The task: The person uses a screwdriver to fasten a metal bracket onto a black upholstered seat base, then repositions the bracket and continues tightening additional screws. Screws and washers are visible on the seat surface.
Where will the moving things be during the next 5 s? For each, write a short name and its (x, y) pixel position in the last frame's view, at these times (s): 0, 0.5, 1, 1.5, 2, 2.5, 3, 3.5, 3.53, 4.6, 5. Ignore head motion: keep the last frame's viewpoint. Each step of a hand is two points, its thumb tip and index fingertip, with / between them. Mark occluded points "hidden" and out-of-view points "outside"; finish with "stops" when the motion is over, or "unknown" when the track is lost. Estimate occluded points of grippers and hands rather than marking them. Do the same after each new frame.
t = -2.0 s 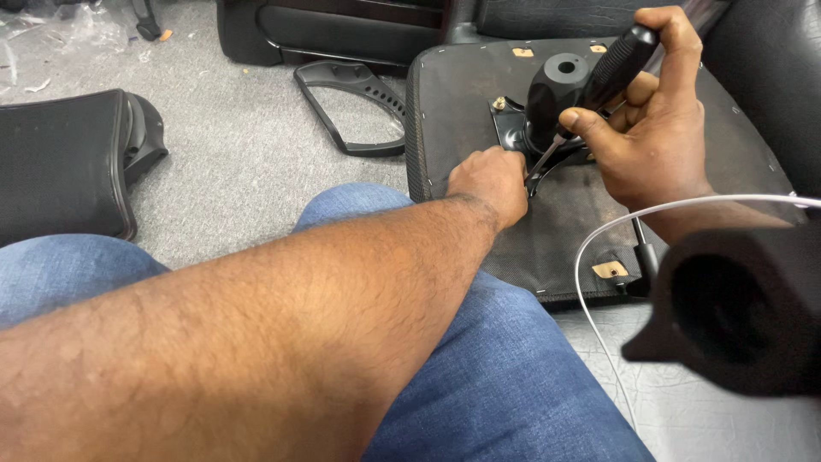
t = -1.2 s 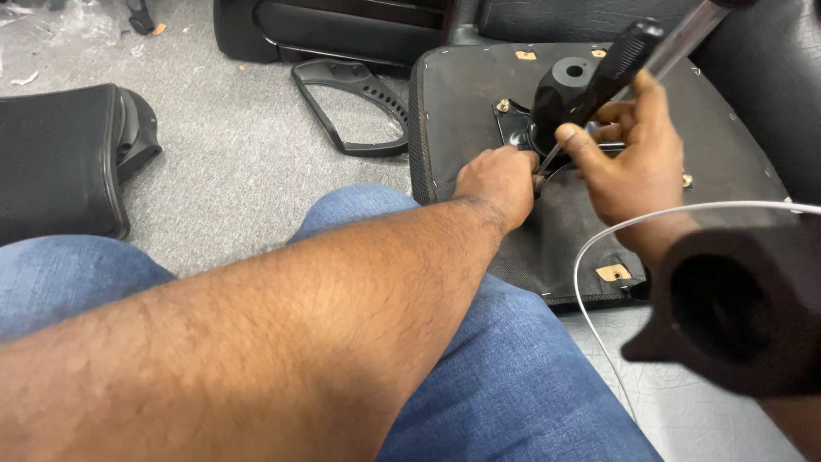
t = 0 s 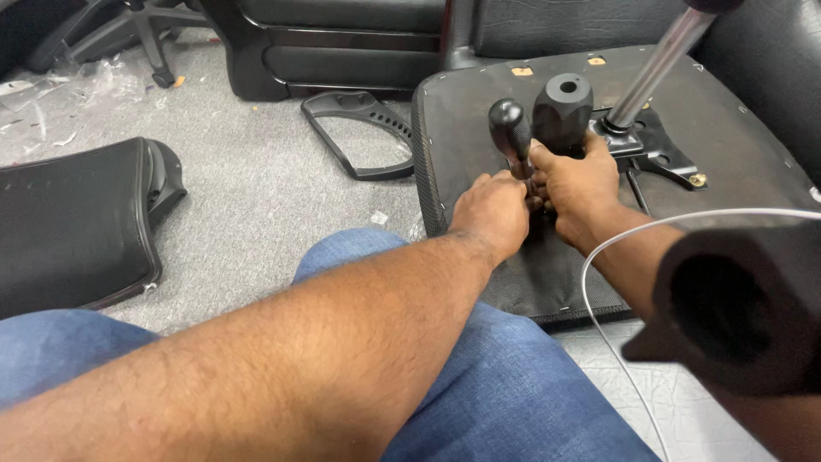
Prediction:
black-handled screwdriver: (516, 148) (532, 136) (545, 145) (541, 136) (531, 138) (533, 137) (549, 143) (550, 122) (549, 120) (544, 119) (545, 127)
black office chair seat with metal bracket and column: (609, 167) (598, 172) (581, 157) (594, 165) (579, 171) (598, 196) (619, 212) (601, 215) stops
left hand: (521, 196)/(517, 194) (517, 212)/(524, 194) (520, 193)/(514, 200) (518, 205)/(524, 193) (532, 207)/(524, 208) (538, 224)/(515, 213) (541, 232)/(522, 219) (510, 214)/(517, 206) (510, 212)/(516, 205) (506, 197)/(509, 187) (507, 203)/(510, 193)
right hand: (532, 148)/(566, 130) (515, 144)/(545, 144) (518, 149)/(530, 152) (505, 128)/(569, 104) (507, 142)/(557, 121) (534, 182)/(557, 150) (564, 214)/(598, 173) (552, 104)/(608, 35) (548, 102)/(601, 33) (549, 89)/(560, 75) (548, 82)/(547, 81)

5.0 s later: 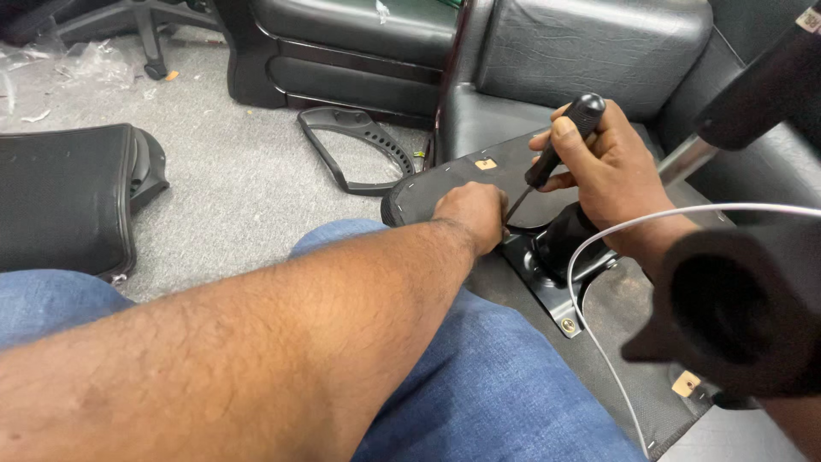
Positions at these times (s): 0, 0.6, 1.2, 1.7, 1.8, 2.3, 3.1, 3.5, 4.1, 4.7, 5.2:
black-handled screwdriver: (546, 164) (546, 160) (536, 153) (540, 153) (541, 152) (542, 154) (541, 147) (541, 149) (539, 147) (536, 151) (533, 146)
left hand: (498, 231)/(502, 221) (502, 225)/(503, 215) (503, 225)/(502, 214) (491, 214)/(498, 210) (498, 220)/(499, 209) (498, 219)/(504, 209) (507, 217)/(505, 209) (508, 219)/(507, 206) (511, 213)/(507, 206) (513, 205)/(509, 201) (523, 200)/(514, 191)
right hand: (558, 124)/(555, 122) (558, 119)/(555, 114) (555, 121)/(550, 101) (544, 117)/(556, 106) (546, 113)/(555, 100) (542, 125)/(562, 81) (549, 108)/(559, 53) (546, 114)/(560, 70) (541, 118)/(555, 72) (542, 117)/(555, 80) (541, 118)/(547, 73)

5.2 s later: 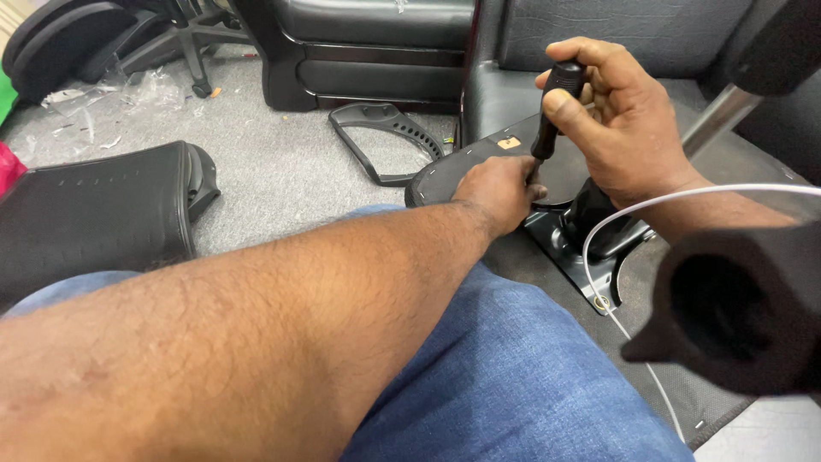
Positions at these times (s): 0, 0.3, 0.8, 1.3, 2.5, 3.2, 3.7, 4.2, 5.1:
black-handled screwdriver: (548, 132) (553, 131) (548, 133) (549, 132) (544, 129) (545, 130) (548, 136) (556, 130) (565, 127)
left hand: (545, 190)/(535, 182) (534, 189)/(537, 179) (532, 193)/(530, 184) (522, 202)/(525, 192) (522, 200)/(525, 191) (519, 204)/(521, 194) (524, 204)/(523, 196) (502, 204)/(518, 195) (515, 221)/(520, 217)
right hand: (550, 103)/(552, 54) (558, 83)/(560, 50) (554, 98)/(556, 62) (551, 97)/(556, 51) (552, 102)/(565, 54) (553, 94)/(560, 49) (551, 89)/(574, 45) (574, 85)/(574, 46) (590, 99)/(597, 40)

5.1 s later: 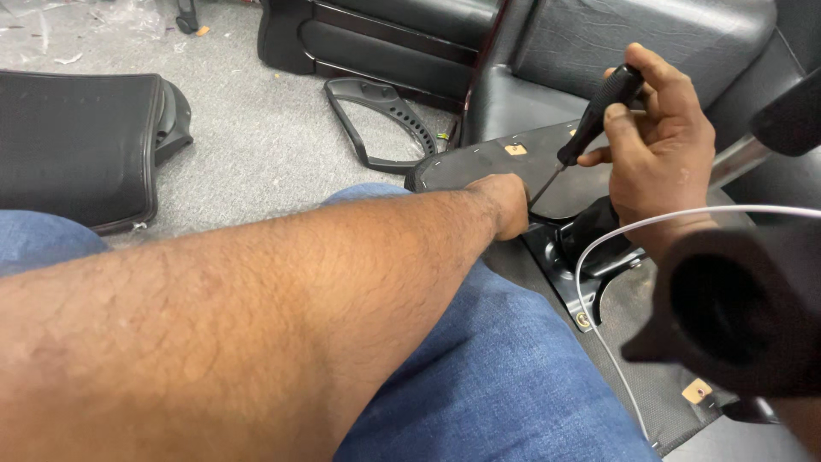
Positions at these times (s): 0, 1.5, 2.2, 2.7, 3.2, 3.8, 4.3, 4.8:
black-handled screwdriver: (580, 139) (592, 109) (589, 127) (582, 137) (585, 130) (572, 121) stops
left hand: (510, 222)/(514, 218) (526, 179)/(537, 169) (523, 193)/(529, 190) (520, 198)/(516, 193) (533, 194)/(526, 189) (529, 184)/(528, 184) (534, 181)/(529, 179) (526, 187)/(525, 186)
right hand: (615, 116)/(634, 59) (598, 91)/(644, 21) (599, 100)/(645, 48) (601, 110)/(642, 59) (602, 107)/(647, 60) (574, 98)/(623, 44) (585, 99)/(631, 52) (585, 91)/(612, 59)

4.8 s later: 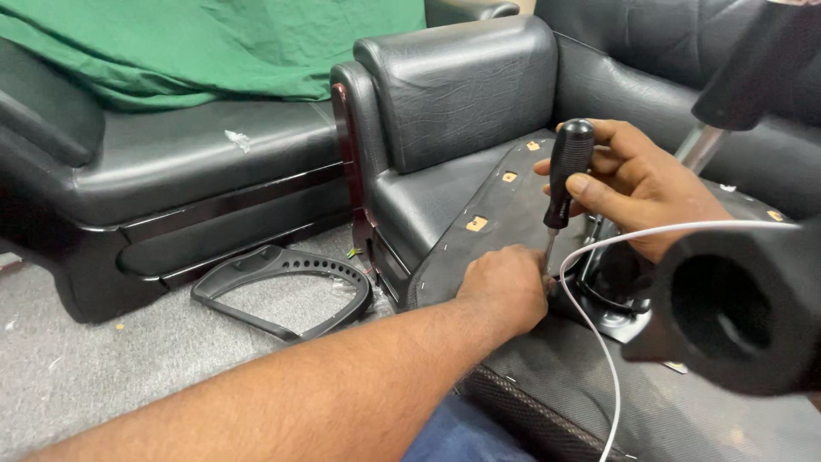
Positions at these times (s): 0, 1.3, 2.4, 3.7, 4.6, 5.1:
right hand: (575, 181)/(565, 133) (590, 304)/(552, 282) (672, 461)/outside outside outside (603, 418)/(597, 404)

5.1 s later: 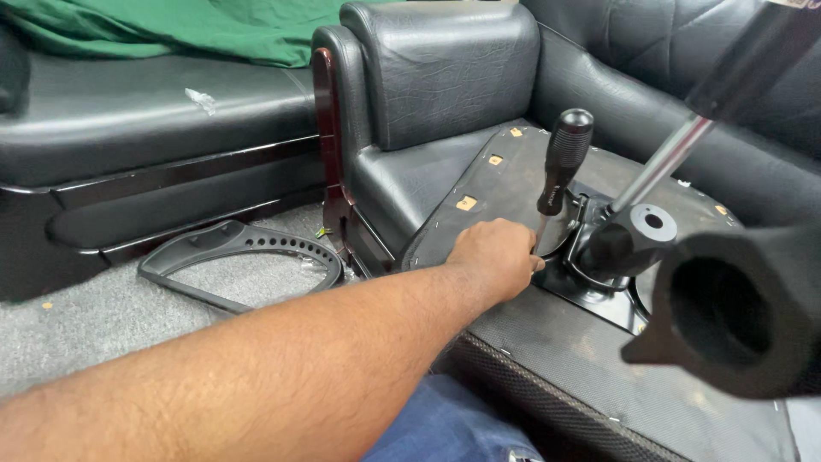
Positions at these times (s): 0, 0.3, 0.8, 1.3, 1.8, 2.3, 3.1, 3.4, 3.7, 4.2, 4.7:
left hand: (542, 265)/(525, 262) (542, 270)/(528, 261) (539, 267)/(523, 258) (534, 266)/(523, 255) (531, 272)/(518, 260) (528, 266)/(521, 253) (527, 264)/(523, 255) (520, 267)/(518, 255) (539, 275)/(519, 258) (522, 265)/(519, 252) (529, 271)/(517, 255)
right hand: (569, 388)/(563, 376) (645, 284)/(628, 293) (610, 159)/(590, 120) (578, 135)/(553, 75) (577, 142)/(564, 89) (582, 143)/(564, 86) (581, 149)/(570, 99) (562, 158)/(576, 93) (582, 148)/(574, 98) (577, 151)/(579, 100) (571, 161)/(568, 98)

